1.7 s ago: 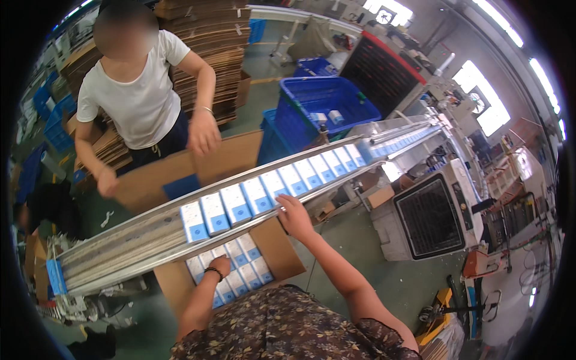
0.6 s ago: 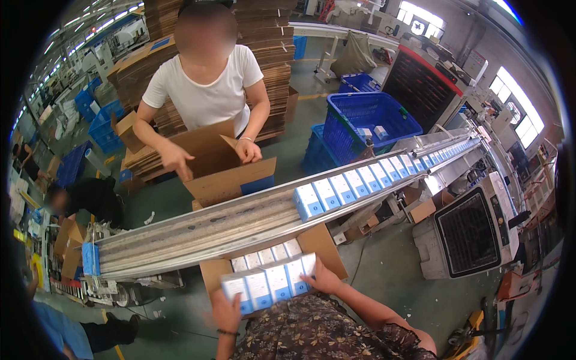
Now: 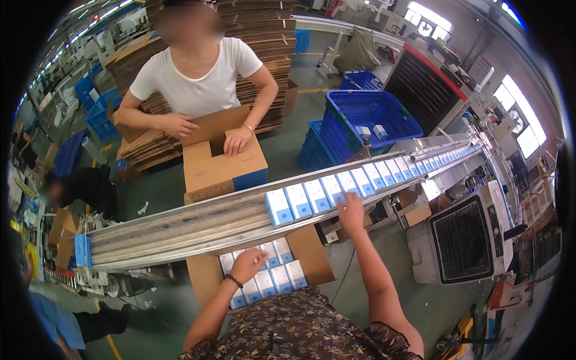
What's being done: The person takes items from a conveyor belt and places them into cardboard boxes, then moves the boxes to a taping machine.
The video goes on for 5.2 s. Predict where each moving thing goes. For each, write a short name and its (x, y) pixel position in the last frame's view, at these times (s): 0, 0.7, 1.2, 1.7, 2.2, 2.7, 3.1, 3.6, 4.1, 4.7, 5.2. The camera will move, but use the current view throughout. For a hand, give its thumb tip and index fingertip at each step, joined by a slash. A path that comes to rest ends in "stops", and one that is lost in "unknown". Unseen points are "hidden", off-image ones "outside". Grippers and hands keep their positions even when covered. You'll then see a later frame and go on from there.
brown cardboard box: (259, 270) (259, 270) (259, 270) (259, 270) (259, 270) (264, 270) (261, 273) (254, 283) (263, 279) stops
row of blue-white tissue packs: (316, 196) (228, 220) (219, 275) (247, 263) (246, 267) (260, 264) stops
left hand: (264, 259)/(264, 257) (217, 225)/(194, 223) (231, 287)/(208, 279) (223, 263)/(222, 266) (231, 272)/(231, 273) (234, 283)/(228, 279) (243, 289)/(239, 287) (241, 298)/(237, 289) (250, 295)/(236, 275) (260, 279)/(254, 274) (263, 267)/(257, 270)
right hand: (337, 203)/(341, 195) (274, 203)/(292, 182) (295, 266)/(306, 247) (279, 247)/(293, 242) (296, 270)/(289, 255) (326, 266)/(332, 264) (312, 275)/(314, 261) (285, 290)/(290, 266) (286, 294)/(287, 271) (299, 292)/(294, 282) (295, 290)/(289, 281)

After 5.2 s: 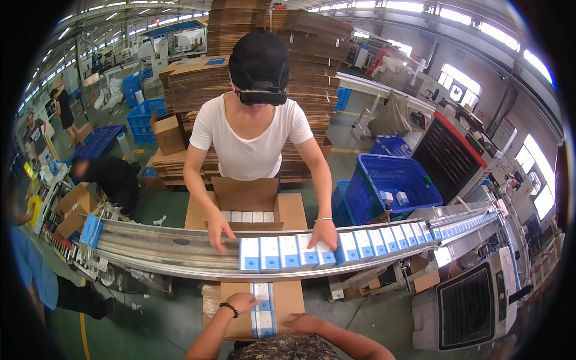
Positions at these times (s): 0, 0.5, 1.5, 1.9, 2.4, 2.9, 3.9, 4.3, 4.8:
brown cardboard box: (262, 310) (263, 307) (284, 300) (299, 312) (301, 322) (280, 333) (239, 357) (196, 350) outside
left hand: (262, 302)/(255, 304) (249, 291)/(244, 278) (244, 307)/(229, 305) (252, 315)/(236, 324) (263, 322)/(249, 329) (244, 325)/(237, 330) outside outside outside
right hand: (286, 331)/(282, 321) (278, 318)/(292, 294) (297, 302)/(308, 293) (315, 303)/(320, 290) (343, 300)/(335, 296) (340, 293)/(336, 299) (256, 302)/(257, 306) (223, 293)/(229, 298) (142, 324)/(155, 321)

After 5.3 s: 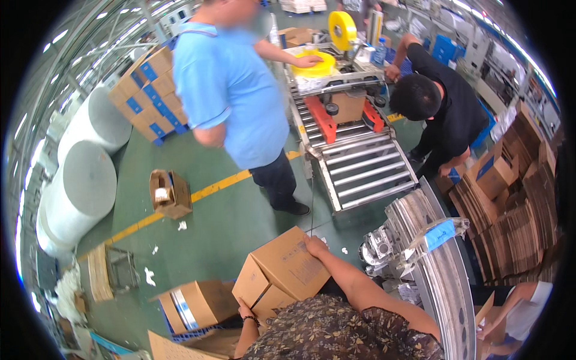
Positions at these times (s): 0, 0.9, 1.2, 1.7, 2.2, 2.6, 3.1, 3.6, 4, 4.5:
brown cardboard box: (281, 274) (346, 171) (360, 175) (366, 166) (384, 134) hidden hidden hidden hidden hidden
brown cardboard box: (173, 351) (173, 351) (173, 351) (173, 351) (173, 351) outside outside hidden hidden hidden
left hand: (236, 297)/(245, 302) (347, 143)/(343, 131) (367, 167)/(373, 156) (374, 159)/(382, 151) (379, 150)/(380, 147) (391, 245)/(391, 242) (362, 299)/(364, 297) outside unknown
right hand: (305, 235)/(312, 241) (377, 201)/(368, 203) (380, 207)/(375, 214) (371, 198)/(375, 206) (361, 175)/(359, 178) outside (232, 354)/outside unknown

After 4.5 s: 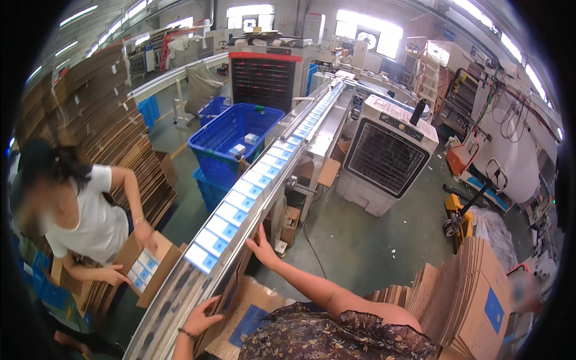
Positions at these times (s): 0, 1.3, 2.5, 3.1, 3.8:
brown cardboard box: (229, 283) (248, 307) (249, 311) (256, 355) (262, 301)
left hand: (224, 318)/(218, 298) (268, 296)/(259, 281) (214, 322)/(195, 314) outside (230, 349)/(229, 349)
right hand: (247, 240)/(260, 221) (311, 309)/(294, 305) (309, 267)/(301, 251) (275, 304)/(277, 304) (294, 261)/(282, 254)

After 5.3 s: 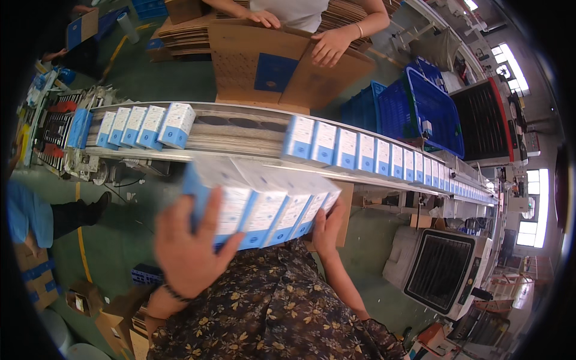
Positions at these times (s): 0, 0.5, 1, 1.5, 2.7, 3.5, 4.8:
brown cardboard box: (311, 220) (284, 212) (300, 207) (330, 231) stops
row of blue-white tissue packs: (265, 207) (270, 211) (276, 214) (313, 241) stops
row of blue-white tissue packs: (345, 148) (345, 148) (345, 148) (323, 145) (313, 194) (312, 210) (349, 206)
left hand: (231, 232)/(214, 186) (251, 210)/(250, 199) (259, 215)/(256, 205) (266, 136)/(243, 124) (294, 230)/(292, 224) (311, 194)/(299, 187) (333, 209)/(331, 201)
right hand: (318, 209)/(335, 195) (325, 232)/(330, 224) (334, 231)/(335, 221) (343, 154)/(366, 143) (332, 236)/(333, 231) (309, 205)/(310, 199) (351, 211)/(353, 199)

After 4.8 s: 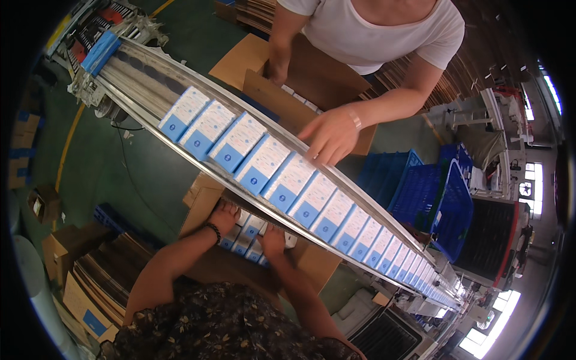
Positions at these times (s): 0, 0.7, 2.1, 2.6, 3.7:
row of blue-white tissue packs: (254, 226) (271, 240) (301, 253) (303, 260) (366, 296)
row of blue-white tissue packs: hidden hidden hidden (372, 244) (369, 225)
left hand: (233, 218)/(236, 209) (264, 214)/(265, 204) (291, 258)/(299, 248) (298, 261)/(300, 254) (376, 252)/(377, 236)
right hand: (257, 234)/(268, 223) (286, 240)/(291, 225) (314, 267)/(319, 254) (308, 263)/(304, 251) (407, 277)/(419, 270)

